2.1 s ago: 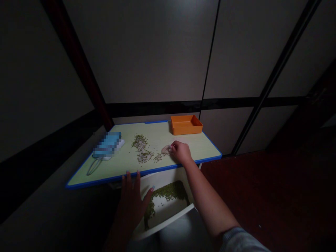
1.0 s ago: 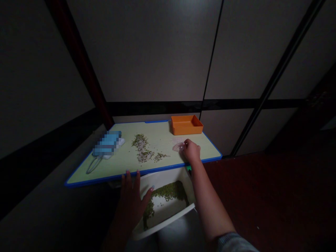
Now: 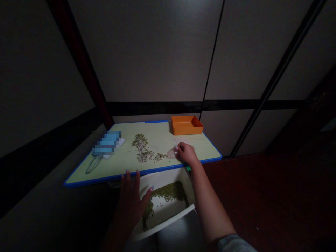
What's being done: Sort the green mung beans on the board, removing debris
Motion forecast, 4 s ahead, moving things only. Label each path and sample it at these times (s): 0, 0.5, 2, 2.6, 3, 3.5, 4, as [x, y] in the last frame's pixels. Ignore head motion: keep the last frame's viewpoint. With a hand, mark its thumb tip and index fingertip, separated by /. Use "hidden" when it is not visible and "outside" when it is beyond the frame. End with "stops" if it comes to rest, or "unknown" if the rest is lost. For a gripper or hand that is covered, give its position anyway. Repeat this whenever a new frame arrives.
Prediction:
translucent pink plastic spoon: [173, 153] [176, 149] [171, 154] [169, 154] [173, 150] [171, 150] [179, 145]
right hand: [178, 148]/[177, 150] [182, 145]/[181, 146] [177, 148]/[176, 150] [174, 149]/[173, 151] [178, 147]/[178, 148] [176, 146]/[176, 148] [183, 143]/[183, 145]

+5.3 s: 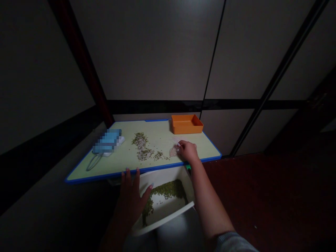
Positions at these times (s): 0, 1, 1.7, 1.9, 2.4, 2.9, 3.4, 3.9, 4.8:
right hand: [180, 145]/[178, 147] [178, 147]/[176, 150] [178, 153]/[177, 154] [178, 151]/[176, 153] [178, 149]/[177, 152] [177, 148]/[175, 152] [178, 148]/[177, 151] stops

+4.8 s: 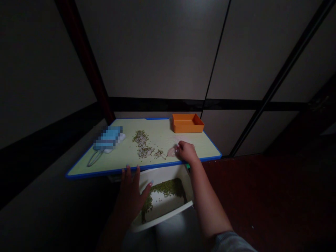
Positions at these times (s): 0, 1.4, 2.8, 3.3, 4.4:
right hand: [179, 147]/[178, 148] [177, 153]/[175, 154] [178, 147]/[178, 149] [179, 146]/[180, 148] [176, 148]/[175, 149]

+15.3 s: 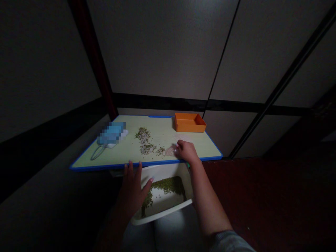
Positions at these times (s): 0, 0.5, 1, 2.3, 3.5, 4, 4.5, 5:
translucent pink plastic spoon: [171, 150] [168, 151] [169, 152] [168, 153] [166, 153] [163, 153] [160, 153] [167, 153]
right hand: [177, 146]/[177, 148] [175, 146]/[174, 148] [175, 147]/[175, 150] [173, 148]/[173, 150] [172, 147]/[171, 151] [168, 148]/[168, 151] [167, 149]/[166, 150] [173, 149]/[173, 150]

